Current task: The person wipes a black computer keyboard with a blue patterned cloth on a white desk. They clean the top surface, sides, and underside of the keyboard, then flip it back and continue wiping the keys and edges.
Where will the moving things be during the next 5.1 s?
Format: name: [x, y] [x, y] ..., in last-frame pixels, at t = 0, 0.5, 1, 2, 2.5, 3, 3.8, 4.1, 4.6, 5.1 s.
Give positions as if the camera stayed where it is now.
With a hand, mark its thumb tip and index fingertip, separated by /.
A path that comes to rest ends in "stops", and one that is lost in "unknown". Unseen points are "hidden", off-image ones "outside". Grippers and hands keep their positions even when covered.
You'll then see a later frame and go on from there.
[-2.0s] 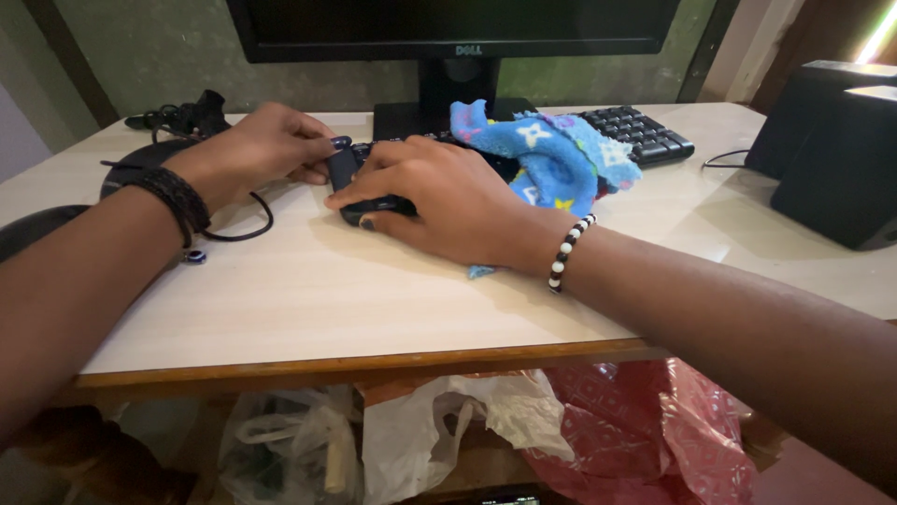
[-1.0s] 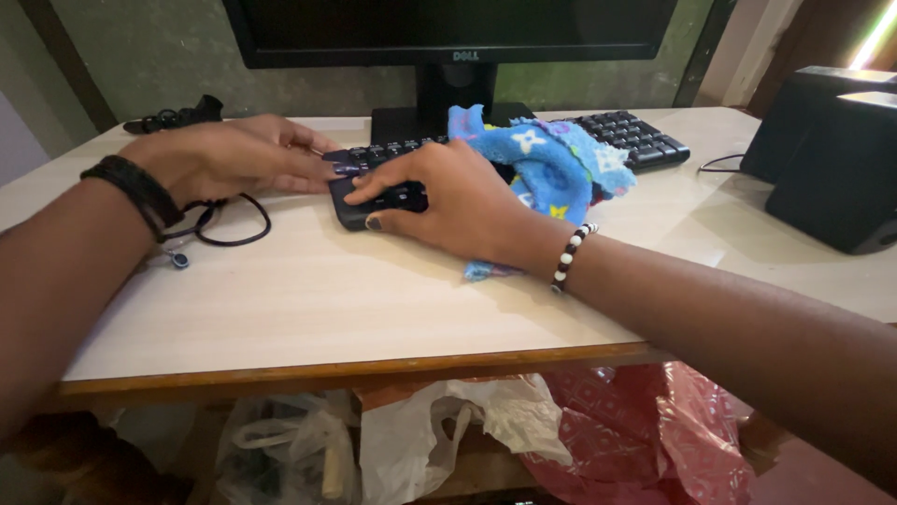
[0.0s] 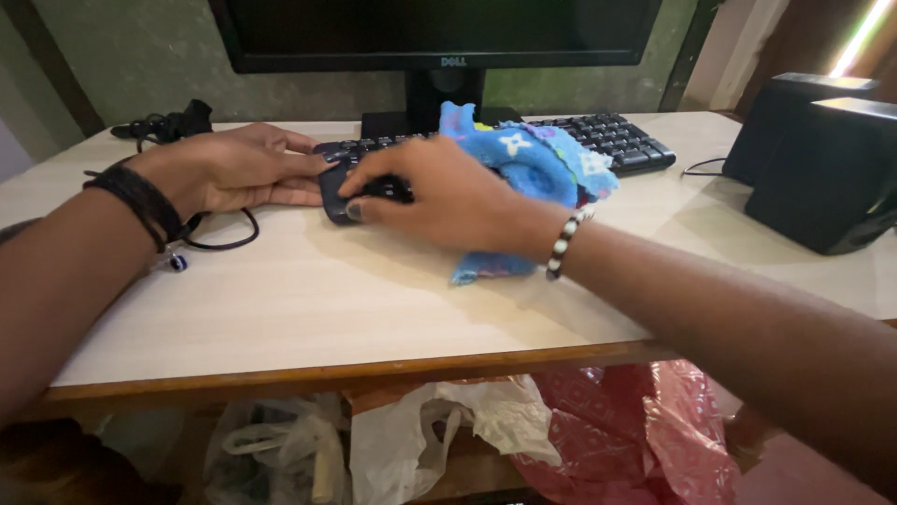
blue patterned cloth: [533, 166] [551, 208] [397, 133] [386, 183] [389, 178] [407, 186] [388, 188] [393, 201] [409, 205] [400, 207]
left hand: [320, 162]/[315, 150] [314, 154]/[320, 146] [315, 158]/[333, 148] [314, 142]/[340, 149] [297, 108]/[334, 147] [324, 142]/[345, 152] [315, 135]/[336, 153] [320, 141]/[341, 152] [322, 147]/[338, 157] [310, 142]/[328, 153]
right hand: [356, 212]/[341, 189] [539, 198]/[491, 145] [435, 97]/[392, 47] [356, 205]/[338, 183] [345, 149]/[323, 129] [377, 202]/[339, 178] [343, 163]/[325, 143] [357, 196]/[324, 183] [310, 235]/[331, 214] [297, 191]/[304, 172]

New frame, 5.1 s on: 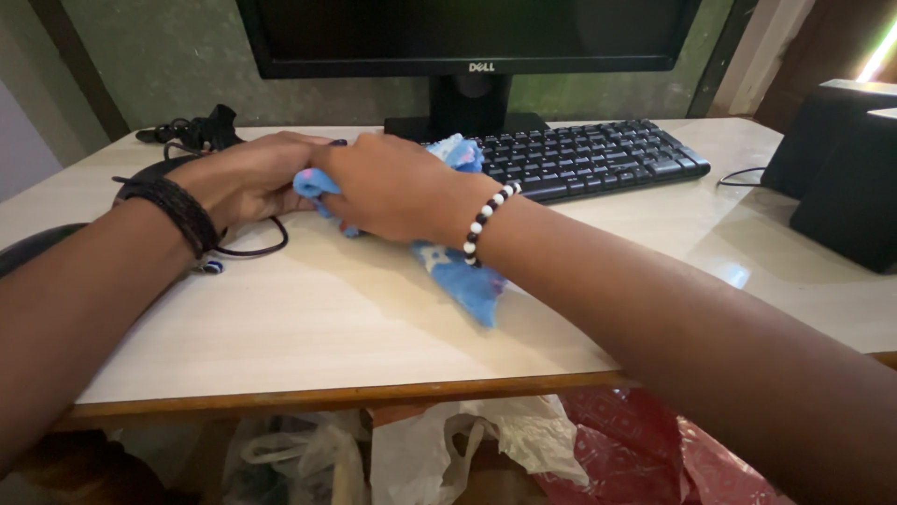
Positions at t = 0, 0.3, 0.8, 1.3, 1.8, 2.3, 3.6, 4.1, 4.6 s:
blue patterned cloth: [428, 224] [434, 213] [432, 214] [447, 215] [457, 226] [439, 226] [469, 276] [439, 248] [465, 265]
right hand: [325, 204]/[331, 185] [332, 235]/[321, 192] [333, 209]/[327, 169] [338, 213]/[341, 200] [354, 241]/[338, 240] [357, 169]/[336, 166] [357, 225]/[346, 209] [351, 186]/[352, 187] [357, 244]/[344, 230]

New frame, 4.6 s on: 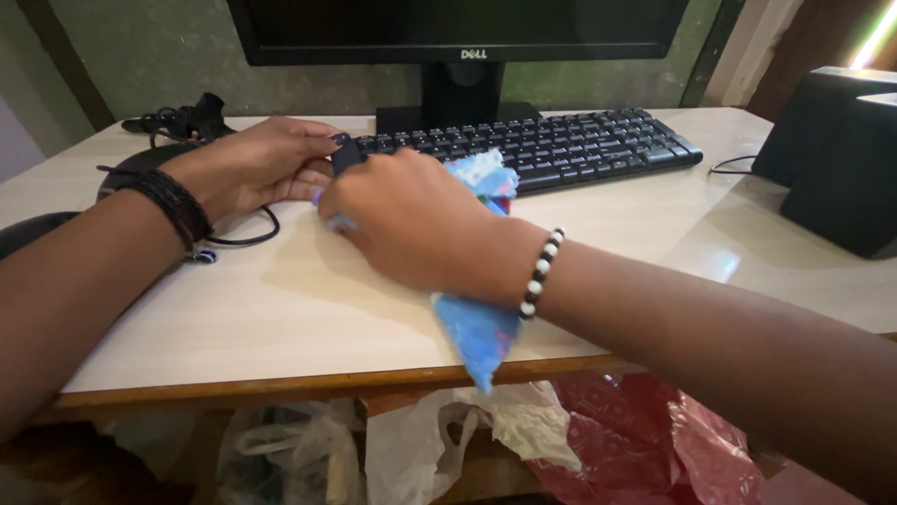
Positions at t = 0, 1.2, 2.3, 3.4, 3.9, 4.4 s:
blue patterned cloth: [455, 252] [446, 232] [589, 222] [510, 218] [530, 218] [642, 209]
left hand: [338, 139]/[347, 156] [336, 142]/[350, 159] [345, 153]/[345, 153] [371, 224]/[340, 139] stops
right hand: [345, 232]/[332, 218] [333, 202]/[341, 205] [513, 193]/[489, 171] [418, 211]/[398, 179] [440, 208]/[433, 179] [562, 176]/[549, 152]

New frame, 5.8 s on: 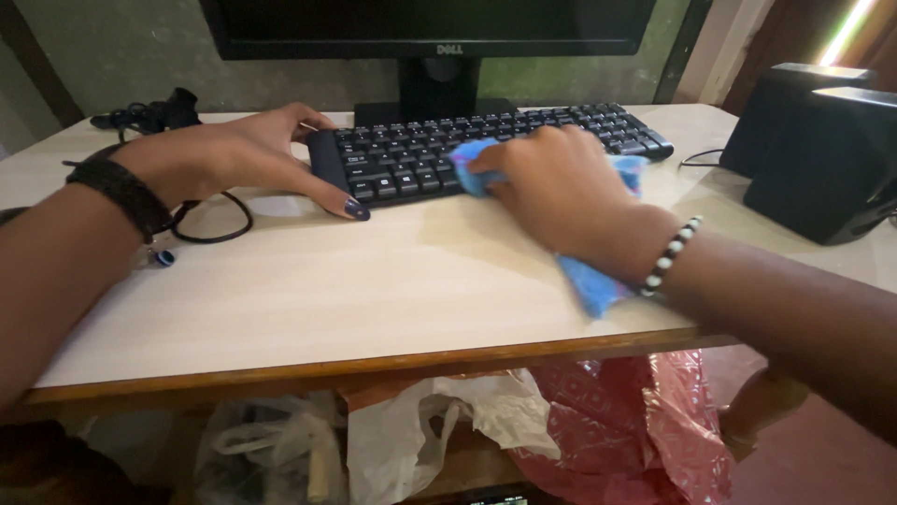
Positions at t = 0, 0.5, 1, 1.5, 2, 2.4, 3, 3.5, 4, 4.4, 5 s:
blue patterned cloth: [568, 213] [652, 201] [501, 222] [533, 209] [620, 191] [551, 196] [468, 198] [540, 190] [570, 192] [465, 210] [500, 179]
right hand: [493, 191]/[474, 169] [584, 172]/[567, 148] [391, 207]/[372, 187] [442, 201]/[416, 171] [542, 145]/[535, 132] [454, 160]/[446, 145] [364, 192]/[337, 173] [460, 149]/[443, 137] [496, 141]/[488, 116] [375, 190]/[346, 158] [439, 156]/[391, 137]

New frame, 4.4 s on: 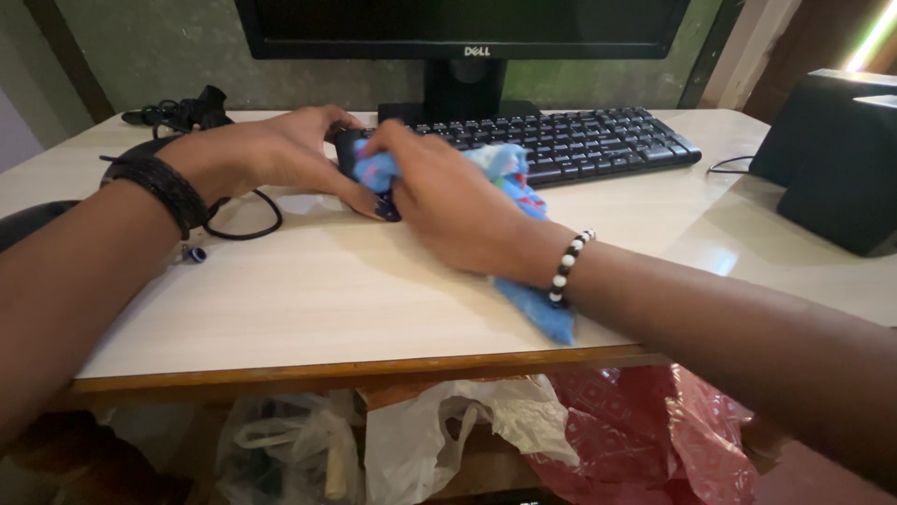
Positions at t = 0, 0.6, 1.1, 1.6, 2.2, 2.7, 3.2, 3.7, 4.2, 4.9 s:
black computer keyboard: [520, 151] [523, 151] [522, 150] [521, 146] [520, 138] [522, 134] [529, 134] [532, 129] [535, 127] [541, 129]
blue patterned cloth: [491, 210] [525, 180] [637, 172] [560, 138] [592, 163] [609, 168] [597, 161] [552, 129] [627, 155] [512, 126]
left hand: [367, 216]/[350, 132] [371, 218]/[348, 127] [372, 219]/[344, 121] [373, 221]/[358, 115] [371, 212]/[364, 93] [374, 209]/[367, 79] [367, 207]/[373, 70] [359, 190]/[376, 65] [365, 182]/[378, 64] [369, 185]/[379, 65]
right hand: [402, 189]/[375, 157] [464, 156]/[417, 137] [588, 128]/[558, 109] [468, 135]/[434, 108] [529, 106]/[505, 82] [525, 113]/[539, 70] [504, 117]/[511, 68] [465, 133]/[438, 58] [570, 106]/[573, 52] [440, 120]/[399, 68]

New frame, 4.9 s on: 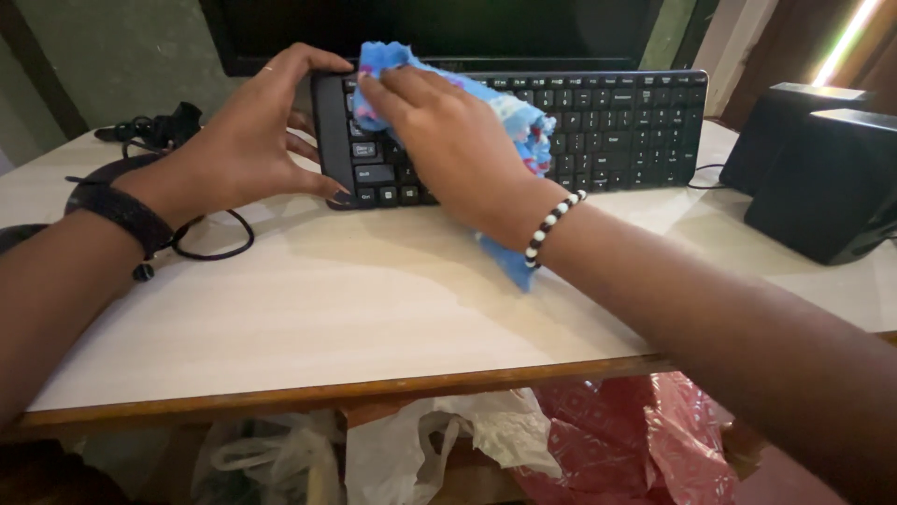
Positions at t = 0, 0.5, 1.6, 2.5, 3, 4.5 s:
blue patterned cloth: [484, 133] [527, 190] [477, 196] [619, 162] [515, 149] [577, 167]
left hand: [342, 195]/[348, 75] [343, 197]/[351, 73] [342, 199]/[347, 39] [349, 193]/[341, 31] [348, 180]/[361, 76] [359, 163]/[372, 79]
right hand: [412, 129]/[368, 78] [470, 95]/[468, 59] [393, 107]/[381, 67] [562, 82]/[567, 56] [417, 106]/[409, 60] [520, 86]/[526, 55]

